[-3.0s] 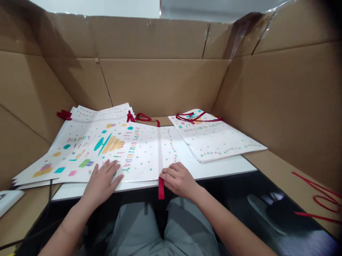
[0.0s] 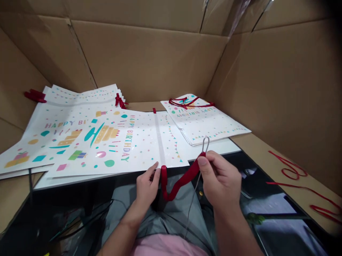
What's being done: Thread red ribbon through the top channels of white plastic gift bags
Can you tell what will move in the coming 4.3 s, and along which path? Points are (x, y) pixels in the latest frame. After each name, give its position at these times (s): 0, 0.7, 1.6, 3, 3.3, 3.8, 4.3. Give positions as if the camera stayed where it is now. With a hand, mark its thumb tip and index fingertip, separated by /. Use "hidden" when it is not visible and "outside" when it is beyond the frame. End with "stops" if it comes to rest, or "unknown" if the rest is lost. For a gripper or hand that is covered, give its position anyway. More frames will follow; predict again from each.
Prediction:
white Happy Birthday gift bag: (120, 142) (124, 144) (120, 144) (118, 146) (118, 146) (115, 147) (112, 146)
red satin ribbon: (176, 188) (170, 185) (164, 184) (161, 185) (161, 187) (159, 182) (157, 184)
long metal threading needle: (197, 185) (185, 205) (181, 212) (176, 210) (175, 206) (172, 196) (166, 194)
left hand: (159, 169)/(158, 162) (168, 170)/(161, 165) (162, 169)/(158, 165) (161, 174)/(156, 169) (160, 178)/(157, 169) (155, 169)/(154, 166) (153, 168)/(152, 165)
right hand: (203, 157)/(202, 168) (170, 175)/(171, 186) (168, 186)/(170, 183) (165, 181)/(169, 180) (165, 181)/(168, 180) (167, 190)/(171, 187) (163, 206)/(163, 200)

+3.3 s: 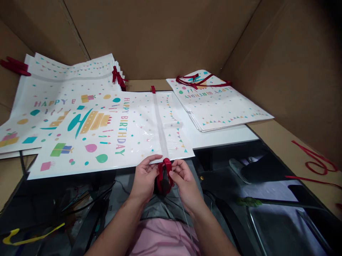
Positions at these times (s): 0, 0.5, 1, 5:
red satin ribbon: (165, 176) (163, 170) (160, 173) (169, 99)
long metal threading needle: (178, 193) (175, 183) (169, 181) (209, 96)
left hand: (164, 167)/(161, 157) (159, 157)/(157, 153) (155, 155)/(154, 152) unknown
right hand: (169, 171)/(172, 169) (171, 179)/(175, 176) (167, 197)/(167, 189) (165, 107)/(166, 106)

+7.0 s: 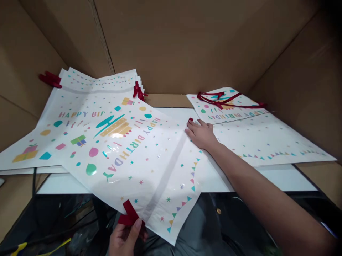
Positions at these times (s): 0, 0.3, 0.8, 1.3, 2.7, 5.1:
white Happy Birthday gift bag: (134, 153) (136, 154) (136, 148) (137, 152) (142, 152) (142, 136)
red satin ribbon: (131, 215) (131, 217) (125, 221) (113, 255) (123, 248) (187, 132)
left hand: (141, 218)/(140, 222) (131, 218)/(129, 221) (126, 218)/(124, 222) (115, 246)/(118, 245) outside/(128, 221) unknown
right hand: (187, 128)/(187, 125) (188, 129)/(188, 125) (188, 130)/(188, 124) (188, 129)/(189, 125) (187, 129)/(187, 124) (105, 63)/(106, 64)

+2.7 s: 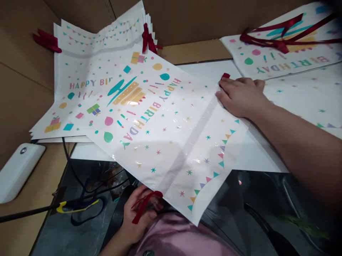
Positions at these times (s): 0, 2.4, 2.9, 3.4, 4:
white Happy Birthday gift bag: (158, 124) (141, 96) (87, 90) (81, 76) (81, 76)
red satin ribbon: (147, 203) (217, 96) (142, 31) stops
white Happy Birthday gift bag: (299, 82) (299, 82) (299, 82) (299, 82) (281, 102)
right hand: (218, 91)/(217, 85) outside (110, 96)/(107, 88) (289, 71)/(264, 69) (276, 36)/(285, 26)

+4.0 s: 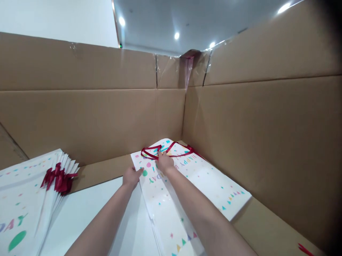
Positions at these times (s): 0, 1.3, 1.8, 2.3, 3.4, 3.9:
long metal threading needle: hidden (204, 247) (199, 244) outside (200, 108) (216, 127)
white Happy Birthday gift bag: (187, 192) hidden hidden outside outside outside
red satin ribbon: (179, 154) (200, 214) (195, 211) (163, 238) (137, 250) outside
red satin ribbon: (152, 152) (157, 227) (151, 226) outside (160, 140) (155, 172)
right hand: (157, 160)/(160, 154) (185, 254)/(174, 250) (169, 242)/(164, 243) outside (159, 118)/(171, 118) (170, 170)/(165, 148)

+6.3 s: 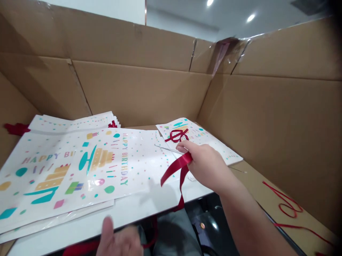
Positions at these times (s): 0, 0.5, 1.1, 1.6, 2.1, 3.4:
long metal threading needle: (198, 157) (205, 168) (229, 191) (211, 174) (197, 176) (175, 217)
red satin ribbon: (182, 185) (178, 173) (182, 167) (148, 178) (153, 179) (173, 184)
left hand: (141, 220)/(155, 231) (192, 195)/(188, 191) (131, 139)/(131, 139) (157, 157)/(153, 158) (159, 168)/(158, 176) (176, 181)/(173, 197)
right hand: (192, 157)/(180, 153) (193, 162)/(186, 159) (194, 171)/(184, 167) (201, 165)/(194, 165) (185, 169)/(176, 170) (174, 203)/(162, 212)

